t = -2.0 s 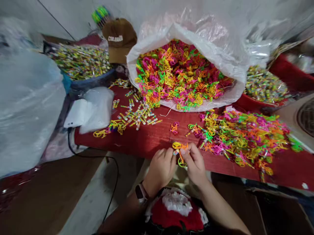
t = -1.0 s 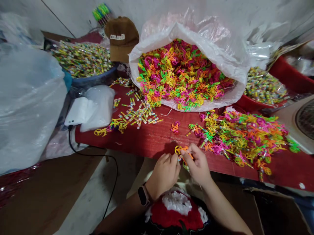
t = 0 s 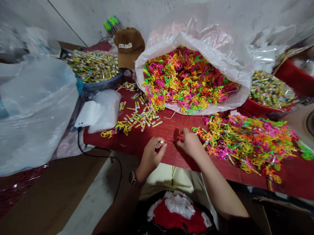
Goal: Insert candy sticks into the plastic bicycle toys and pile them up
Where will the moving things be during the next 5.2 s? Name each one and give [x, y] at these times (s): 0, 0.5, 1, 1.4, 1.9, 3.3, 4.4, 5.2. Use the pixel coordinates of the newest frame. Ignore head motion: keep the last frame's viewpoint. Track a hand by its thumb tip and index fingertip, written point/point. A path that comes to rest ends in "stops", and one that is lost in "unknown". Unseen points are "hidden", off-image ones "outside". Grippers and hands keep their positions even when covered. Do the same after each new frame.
orange toy bicycle with pink wheels: [181, 136] [179, 151] [187, 159] [185, 160] [185, 160] hidden hidden hidden
green toy bicycle: hidden hidden hidden hidden hidden [185, 109] [190, 151] [184, 157]
wrapped candy stick: [161, 143] [173, 155] [178, 158] [177, 159] [182, 162] hidden hidden hidden
wrapped candy stick: hidden hidden hidden hidden [169, 173] [167, 140] [175, 154] [180, 157]
left hand: [165, 143]/[164, 143] [177, 154]/[180, 156] [175, 159]/[180, 155] [177, 158]/[179, 161] [181, 164]/[181, 167] [164, 144]/[162, 145] [181, 156]/[181, 164] [180, 161]/[182, 164]
right hand: [180, 142]/[180, 134] [179, 162]/[178, 142] [189, 154]/[190, 164] [187, 153]/[189, 164] [187, 155]/[190, 163] [189, 112]/[187, 113] [194, 146]/[195, 148] [187, 149]/[189, 146]

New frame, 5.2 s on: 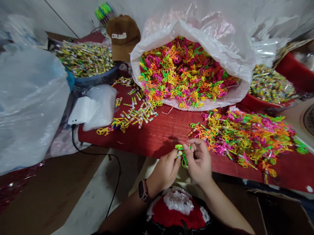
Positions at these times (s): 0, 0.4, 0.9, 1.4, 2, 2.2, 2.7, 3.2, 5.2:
green toy bicycle: [183, 153] [183, 155] [183, 155] [195, 130] [191, 143] stops
pink toy bicycle with yellow wheels: hidden hidden hidden hidden hidden [188, 110] [179, 138] [185, 150] hidden
wrapped candy stick: [179, 153] [180, 156] [180, 159] [188, 141] [184, 143] stops
wrapped candy stick: hidden hidden hidden hidden hidden [150, 130] [170, 140] [175, 151] hidden
wrapped candy stick: hidden hidden hidden hidden hidden hidden [163, 151] [167, 162] [164, 156]
left hand: [179, 157]/[181, 160] [178, 158]/[180, 161] [176, 161]/[179, 165] [152, 127]/[148, 125] [148, 127]/[146, 129] [153, 131]/[153, 133] [173, 145]/[173, 149] [177, 155]/[182, 147] [171, 150]/[170, 150]
right hand: [186, 146]/[187, 143] [185, 148]/[187, 147] [185, 149]/[189, 148] [198, 128]/[199, 129] [188, 105]/[186, 105] [188, 109]/[190, 110] [181, 130]/[181, 133] [186, 142]/[185, 138] [207, 108]/[209, 105]

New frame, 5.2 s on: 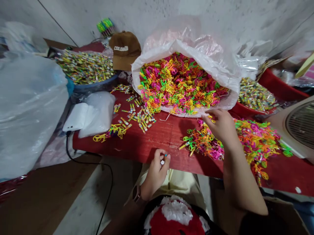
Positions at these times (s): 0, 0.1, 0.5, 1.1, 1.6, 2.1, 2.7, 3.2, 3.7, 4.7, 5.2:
yellow toy bicycle: hidden hidden [203, 98] [196, 142] [192, 160] [189, 165] [188, 167] [186, 165] [208, 140] hidden hidden
green toy bicycle with yellow wheels: hidden hidden hidden hidden hidden hidden hidden hidden hidden [194, 113] [187, 153]
wrapped candy stick: [166, 156] [166, 155] [167, 151] [181, 152] [183, 160] [183, 164] [184, 167] [183, 169] [208, 153] hidden hidden
wrapped candy stick: [162, 162] [163, 161] [164, 158] [173, 159] [174, 169] [169, 173] [174, 178] [174, 180] [170, 166] [175, 158] [179, 166]
right hand: [202, 114]/[203, 112] [195, 109]/[193, 107] [197, 102]/[199, 95] [198, 139]/[201, 146] [193, 155]/[193, 161] [190, 160]/[191, 165] [188, 162]/[191, 168] [186, 164]/[188, 170] [207, 141]/[211, 147] [194, 113]/[197, 121] [184, 155]/[188, 148]

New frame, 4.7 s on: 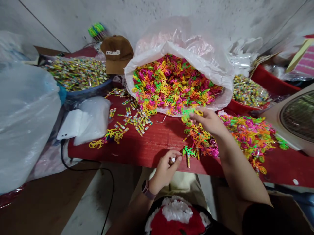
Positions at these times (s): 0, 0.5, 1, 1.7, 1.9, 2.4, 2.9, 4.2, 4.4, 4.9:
green toy bicycle with yellow wheels: [189, 114] [184, 154] [189, 166] [188, 170] [186, 169] [185, 168] hidden hidden hidden hidden
green toy bicycle with lime wheels: hidden [172, 128] [172, 128] [172, 128] [172, 128] [172, 128] [172, 128] [175, 153] [175, 156] [176, 159]
wrapped candy stick: [173, 160] [177, 167] [183, 164] [182, 169] [182, 167] [181, 169] hidden hidden hidden hidden
left hand: [179, 157]/[181, 155] [175, 162]/[179, 153] [184, 168]/[187, 170] [180, 171]/[182, 176] [179, 171]/[180, 175] [178, 173]/[179, 176] [147, 140]/[149, 136] [169, 157]/[173, 152] [171, 159]/[176, 153] [170, 164]/[176, 156]
right hand: [189, 114]/[193, 121] [182, 157]/[185, 148] [188, 157]/[189, 152] [183, 163]/[186, 157] [182, 161]/[184, 156] [177, 160]/[179, 156] [207, 124]/[210, 120] [175, 147]/[176, 144] [177, 150]/[178, 145] [177, 153]/[180, 150]

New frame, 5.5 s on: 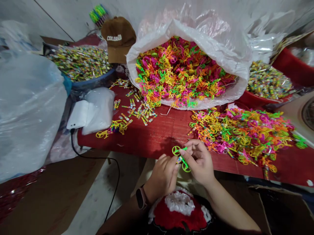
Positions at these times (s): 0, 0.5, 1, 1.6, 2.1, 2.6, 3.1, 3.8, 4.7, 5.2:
pink and orange toy bicycle: hidden hidden hidden [174, 133] [180, 149] [183, 148] [184, 153] [187, 159] [186, 161] [184, 162]
wrapped candy stick: hidden hidden hidden [162, 141] [170, 150] [176, 151] [177, 153] [181, 159] [180, 163] [178, 163]
wrapped candy stick: hidden hidden hidden hidden [166, 147] [165, 152] [167, 154] [170, 160] [170, 163] [169, 164]
left hand: [177, 167]/[183, 158] [141, 126]/[146, 119] [144, 126]/[143, 123] [162, 143]/[163, 145] [172, 151]/[174, 146] [174, 153]/[173, 151] [175, 155]/[179, 151] [179, 160]/[182, 160] [180, 165]/[178, 167] [177, 166]/[179, 167]
right hand: [180, 151]/[184, 147] [226, 116]/[233, 120] [185, 99]/[183, 97] [181, 128]/[182, 131] [176, 149]/[179, 140] [185, 142]/[184, 139] [182, 147]/[185, 138] [184, 144]/[186, 140] [183, 146]/[189, 145] [180, 146]/[186, 148]

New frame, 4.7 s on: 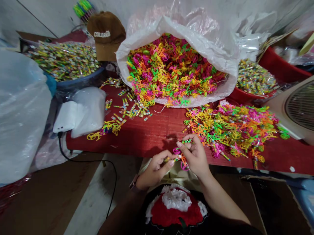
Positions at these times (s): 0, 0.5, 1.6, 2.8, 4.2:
green toy bicycle with yellow-green wheels: hidden hidden [180, 102] [184, 155] hidden
wrapped candy stick: [166, 160] [165, 161] [152, 145] [178, 153] hidden
left hand: [176, 161]/[174, 163] [172, 162]/[175, 164] [160, 143]/[158, 143] [178, 155]/[182, 159] [143, 114]/[148, 114]
right hand: [178, 143]/[184, 141] [175, 142]/[181, 144] [181, 102]/[180, 103] [183, 147]/[187, 155] [180, 107]/[175, 101]

